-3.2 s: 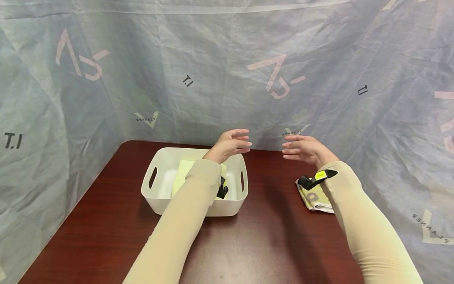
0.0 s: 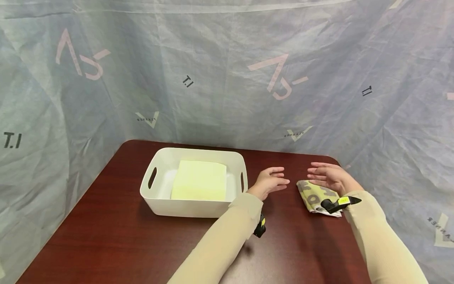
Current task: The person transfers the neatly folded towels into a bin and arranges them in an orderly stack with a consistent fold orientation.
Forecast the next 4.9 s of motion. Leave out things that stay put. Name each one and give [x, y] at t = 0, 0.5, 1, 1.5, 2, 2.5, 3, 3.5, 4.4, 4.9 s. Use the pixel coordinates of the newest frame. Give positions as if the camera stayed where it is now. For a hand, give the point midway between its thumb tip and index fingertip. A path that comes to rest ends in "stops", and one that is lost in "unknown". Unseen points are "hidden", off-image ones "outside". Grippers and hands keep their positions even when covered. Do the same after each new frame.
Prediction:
left hand: [288, 176] [288, 181] [288, 185] [290, 187] [293, 189] [295, 190] [294, 190] [297, 192] [300, 193] [302, 192]
right hand: [312, 168] [313, 173] [315, 177] [321, 179] [328, 180] [337, 185] [339, 186] [343, 188] [345, 191] [341, 193]

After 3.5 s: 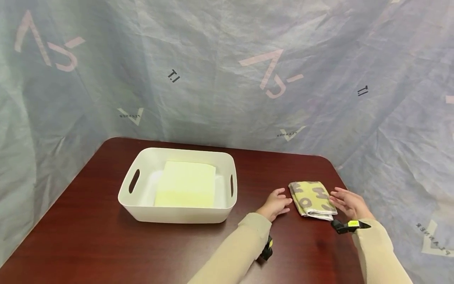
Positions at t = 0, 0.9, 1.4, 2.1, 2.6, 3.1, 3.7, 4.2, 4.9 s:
folded yellow towel with gray letter pattern: [312, 199] [312, 199] [312, 199] [311, 200] [311, 200] [312, 198] [314, 191] [316, 185] [321, 179]
left hand: [289, 195] [293, 196] [294, 195] [299, 198] [300, 200] [300, 197] [301, 190] [301, 183] [304, 176]
right hand: [336, 191] [338, 195] [333, 196] [327, 198] [325, 199] [327, 196] [332, 191] [335, 184] [341, 178]

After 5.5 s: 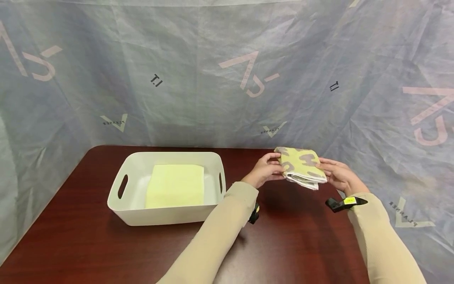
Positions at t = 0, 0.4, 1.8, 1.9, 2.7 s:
folded yellow towel with gray letter pattern: [301, 165] [299, 161] [285, 154] [283, 154] hidden
left hand: [285, 163] [283, 159] [267, 150] [265, 150] unknown
right hand: [319, 162] [318, 158] [304, 150] [303, 149] unknown

